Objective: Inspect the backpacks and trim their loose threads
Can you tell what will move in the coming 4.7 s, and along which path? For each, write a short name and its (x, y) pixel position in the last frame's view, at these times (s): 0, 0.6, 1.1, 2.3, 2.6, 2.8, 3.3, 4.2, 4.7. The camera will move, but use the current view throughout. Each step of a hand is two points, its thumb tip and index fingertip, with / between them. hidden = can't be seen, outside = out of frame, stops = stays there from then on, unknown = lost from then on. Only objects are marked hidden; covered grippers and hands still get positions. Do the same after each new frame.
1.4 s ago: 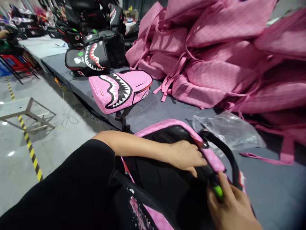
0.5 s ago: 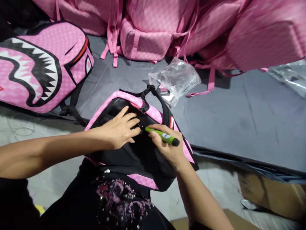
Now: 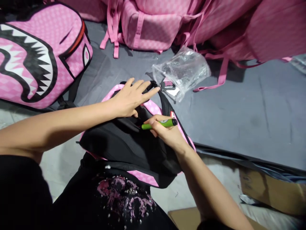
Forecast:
pink shark-mouth backpack: (136, 139) (133, 134) (133, 130) (128, 127) (129, 126) (129, 126) (133, 128) (138, 136) (137, 135)
green pen-shaped thread trimmer: (159, 125) (157, 123) (146, 120) (143, 121) (143, 120) (144, 119) (144, 120) (134, 119) (135, 119)
left hand: (138, 112)/(159, 86) (137, 109)/(156, 91) (138, 111)/(156, 91) (135, 108)/(153, 90) (135, 109)/(153, 89) (133, 105)/(152, 89) (133, 108)/(153, 89) (118, 115)/(140, 82) (116, 113)/(139, 87)
right hand: (148, 119)/(146, 125) (146, 122)/(143, 119) (138, 120)/(137, 117) (134, 116)/(134, 117) (134, 114)/(134, 116) (134, 113)/(133, 116) (135, 114)/(135, 117) (127, 118)/(127, 116) (125, 117)/(125, 115)

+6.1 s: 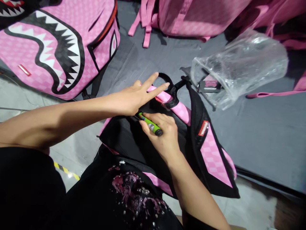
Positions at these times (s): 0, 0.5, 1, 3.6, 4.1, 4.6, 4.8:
pink shark-mouth backpack: (160, 142) (160, 139) (158, 140) (153, 145) stops
green pen-shaped thread trimmer: (150, 124) (152, 125) (151, 124) (207, 92) (295, 87) (225, 141) (188, 173)
black and pink card: hidden hidden hidden (209, 85) (257, 74) (180, 124) (154, 143)
right hand: (140, 121)/(141, 117) (140, 119)/(142, 116) (142, 120)/(143, 115) (209, 94)/(211, 86) (253, 83)/(253, 85) (189, 126)/(185, 129) (177, 147)/(158, 143)

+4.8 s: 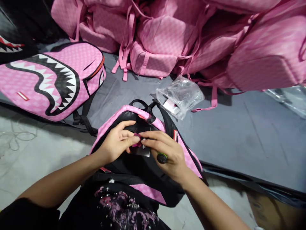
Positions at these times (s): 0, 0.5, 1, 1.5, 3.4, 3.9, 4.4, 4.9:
pink shark-mouth backpack: (143, 160) (144, 156) (142, 157) (141, 156) (259, 132) stops
pink shark-mouth backpack: (53, 80) (53, 80) (53, 80) (53, 80) (55, 78) (66, 36) (109, 118) (114, 130)
green pen-shaped thread trimmer: (162, 158) (164, 141) (144, 137) (130, 135) hidden hidden (169, 127) (163, 143)
black and pink card: (140, 144) (143, 129) (134, 131) hidden hidden hidden hidden hidden
left hand: (138, 136)/(135, 123) (124, 133)/(123, 123) (122, 135)/(115, 116) (121, 134)/(115, 116) (88, 94)/(76, 74) (2, 25)/outside unknown
right hand: (154, 143)/(142, 142) (153, 131)/(149, 133) (147, 134)/(139, 135) (134, 132)/(132, 135) unknown

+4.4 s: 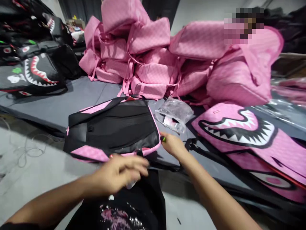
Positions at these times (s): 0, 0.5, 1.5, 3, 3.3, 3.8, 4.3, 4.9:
pink shark-mouth backpack: (115, 129) (118, 138) (143, 144) (146, 130) (143, 130) (144, 129) stops
green pen-shaped thread trimmer: (164, 139) (159, 151) (177, 163) (184, 166) (182, 160) stops
right hand: (161, 139)/(157, 132) (150, 145)/(161, 136) (169, 155)/(170, 149) (171, 154)/(170, 157) (171, 151)/(171, 155) stops

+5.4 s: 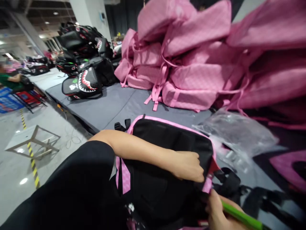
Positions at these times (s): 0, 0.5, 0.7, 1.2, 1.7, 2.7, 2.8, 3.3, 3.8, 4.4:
pink shark-mouth backpack: (165, 166) (142, 184) (141, 179) (150, 188) (152, 178) (148, 172) (148, 172) (146, 170) (148, 169) (148, 174)
green pen-shaped thread trimmer: (239, 215) (182, 195) (176, 192) (179, 194) (171, 170) (167, 169) (166, 167) (168, 168) (165, 172) (163, 169)
left hand: (189, 178)/(192, 179) (164, 180)/(164, 169) (159, 158)/(170, 140) (155, 163)/(178, 137) (161, 152)/(177, 137) (162, 151)/(176, 140) (162, 151)/(176, 140) (163, 153)/(177, 140) (162, 150)/(175, 139) (162, 148)/(174, 138)
right hand: (211, 191)/(211, 198) (169, 185)/(167, 170) (165, 183)/(161, 167) (164, 181)/(168, 167) (163, 169)/(161, 162) (161, 167)/(158, 160) (162, 168)/(157, 160) (164, 168)/(156, 161) (160, 168)/(156, 160) (159, 163)/(157, 159)

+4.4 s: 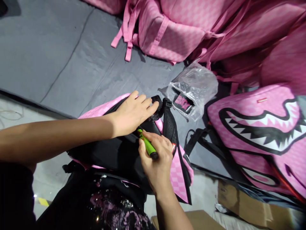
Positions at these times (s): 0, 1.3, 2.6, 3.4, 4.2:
pink shark-mouth backpack: (129, 150) (137, 152) (132, 151) (129, 149) (131, 145)
green pen-shaped thread trimmer: (148, 145) (134, 136) (131, 135) (198, 116) (200, 104)
black and pink card: (183, 103) (183, 103) (183, 103) (183, 103) (188, 99)
left hand: (143, 117)/(158, 102) (118, 113)/(148, 97) (117, 112)/(146, 97) (118, 110)/(144, 96) (117, 109)/(143, 96)
right hand: (142, 139)/(140, 134) (127, 133)/(127, 126) (126, 132)/(124, 126) (193, 117)/(191, 110) (192, 101)/(196, 103)

